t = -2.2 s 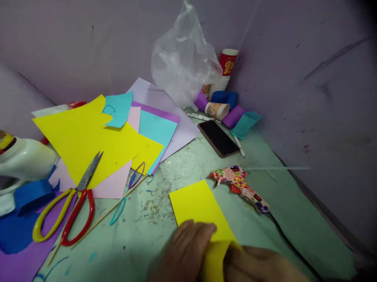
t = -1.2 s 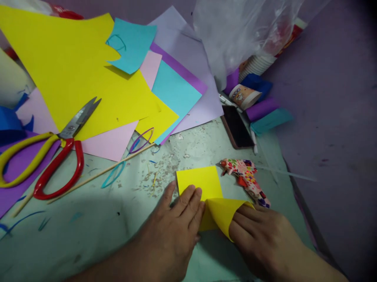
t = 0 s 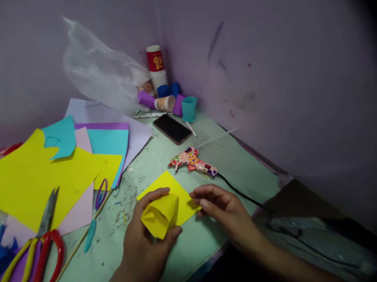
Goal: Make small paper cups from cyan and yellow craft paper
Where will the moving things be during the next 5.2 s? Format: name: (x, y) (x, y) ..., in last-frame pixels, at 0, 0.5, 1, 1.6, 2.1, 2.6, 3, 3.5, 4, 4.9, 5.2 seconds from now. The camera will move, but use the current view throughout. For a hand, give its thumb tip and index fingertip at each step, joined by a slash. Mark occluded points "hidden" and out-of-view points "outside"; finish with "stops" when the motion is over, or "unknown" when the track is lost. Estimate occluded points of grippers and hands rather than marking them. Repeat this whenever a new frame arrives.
rolled yellow paper tube: (160, 215) (180, 208) (183, 209) (181, 210) (182, 208) (184, 207) (176, 211) (182, 209) stops
left hand: (175, 217)/(164, 194) (190, 211)/(181, 192) (188, 215)/(179, 188) (185, 219)/(172, 195) (183, 219)/(174, 201) (186, 219)/(176, 201) (164, 232)/(167, 204) (161, 230)/(165, 204) stops
right hand: (196, 201)/(193, 195) (210, 201)/(204, 198) (195, 239)/(186, 189) (180, 227)/(165, 200) (184, 226)/(171, 199) (183, 226)/(171, 197) (186, 226)/(173, 199) (188, 223)/(175, 197) stops

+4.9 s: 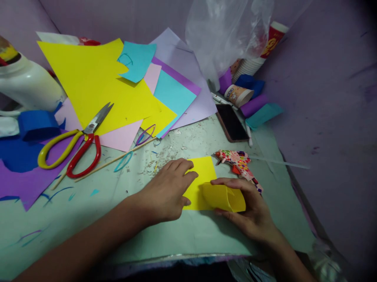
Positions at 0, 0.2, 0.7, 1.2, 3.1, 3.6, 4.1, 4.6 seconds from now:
rolled yellow paper tube: (223, 197) (222, 196) (231, 195) (241, 189) (221, 202) (224, 196) (224, 196) (234, 203)
left hand: (183, 198)/(197, 180) (183, 198)/(196, 179) (183, 190)/(195, 174) (187, 189)/(199, 167) (187, 200)/(203, 186) unknown
right hand: (218, 210)/(226, 186) (217, 211)/(225, 185) (222, 212)/(225, 180) (236, 211)/(237, 163) (207, 207)/(229, 177) (210, 198)/(233, 175) (215, 196)/(237, 174) (219, 208)/(241, 182)

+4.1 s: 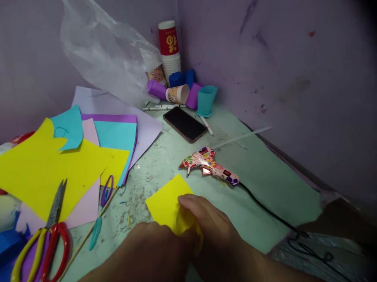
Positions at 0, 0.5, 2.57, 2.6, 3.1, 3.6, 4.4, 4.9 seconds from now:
rolled yellow paper tube: (188, 227) (205, 226) hidden hidden (211, 216) (205, 214) (216, 225) (199, 229)
left hand: (169, 246)/(178, 250) (176, 239)/(175, 206) (228, 241)/(213, 186) (228, 242)/(210, 185) (210, 224)/(212, 184) (203, 224)/(210, 186) (212, 229)/(216, 186) (186, 226)/(181, 181)
right hand: (185, 229)/(179, 203) (201, 232)/(196, 202) unknown

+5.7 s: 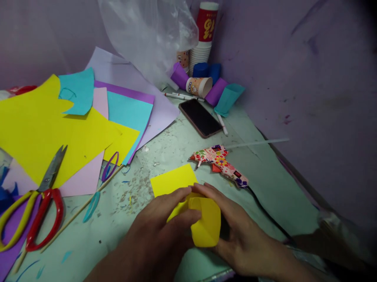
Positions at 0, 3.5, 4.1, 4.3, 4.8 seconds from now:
rolled yellow paper tube: (202, 220) (72, 134) (72, 134) (72, 134) (73, 137)
peach paper cup with rabbit print: (199, 87) (186, 176) (197, 210) (199, 212) (195, 212)
right hand: (202, 236)/(197, 188) (189, 172)/(186, 166) (233, 200)/(216, 157) (200, 246)/(196, 173) (188, 227)/(185, 188)

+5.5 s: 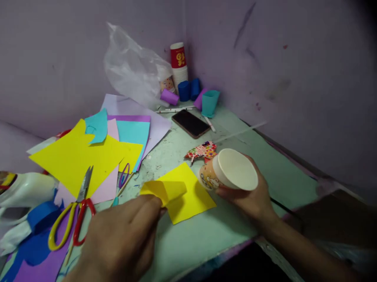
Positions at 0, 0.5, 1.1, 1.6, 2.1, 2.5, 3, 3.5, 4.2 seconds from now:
rolled yellow paper tube: (164, 190) (159, 188) (100, 152) stops
peach paper cup with rabbit print: (229, 172) (230, 177) (184, 203) (194, 194) (198, 195) (193, 196) (183, 201) stops
left hand: (155, 213)/(159, 211) (169, 213)/(178, 204) (176, 221)/(173, 193) (188, 201)/(191, 175) (192, 205)/(192, 167) (190, 207)/(191, 164) (158, 212)/(165, 205) (161, 222)/(170, 218) (162, 217)/(172, 210)
right hand: (211, 186)/(229, 155) (214, 194)/(227, 154) (198, 196)/(175, 196) (221, 228)/(208, 219) (216, 218)/(208, 213) (194, 216)/(181, 173) (191, 214)/(183, 184) stops

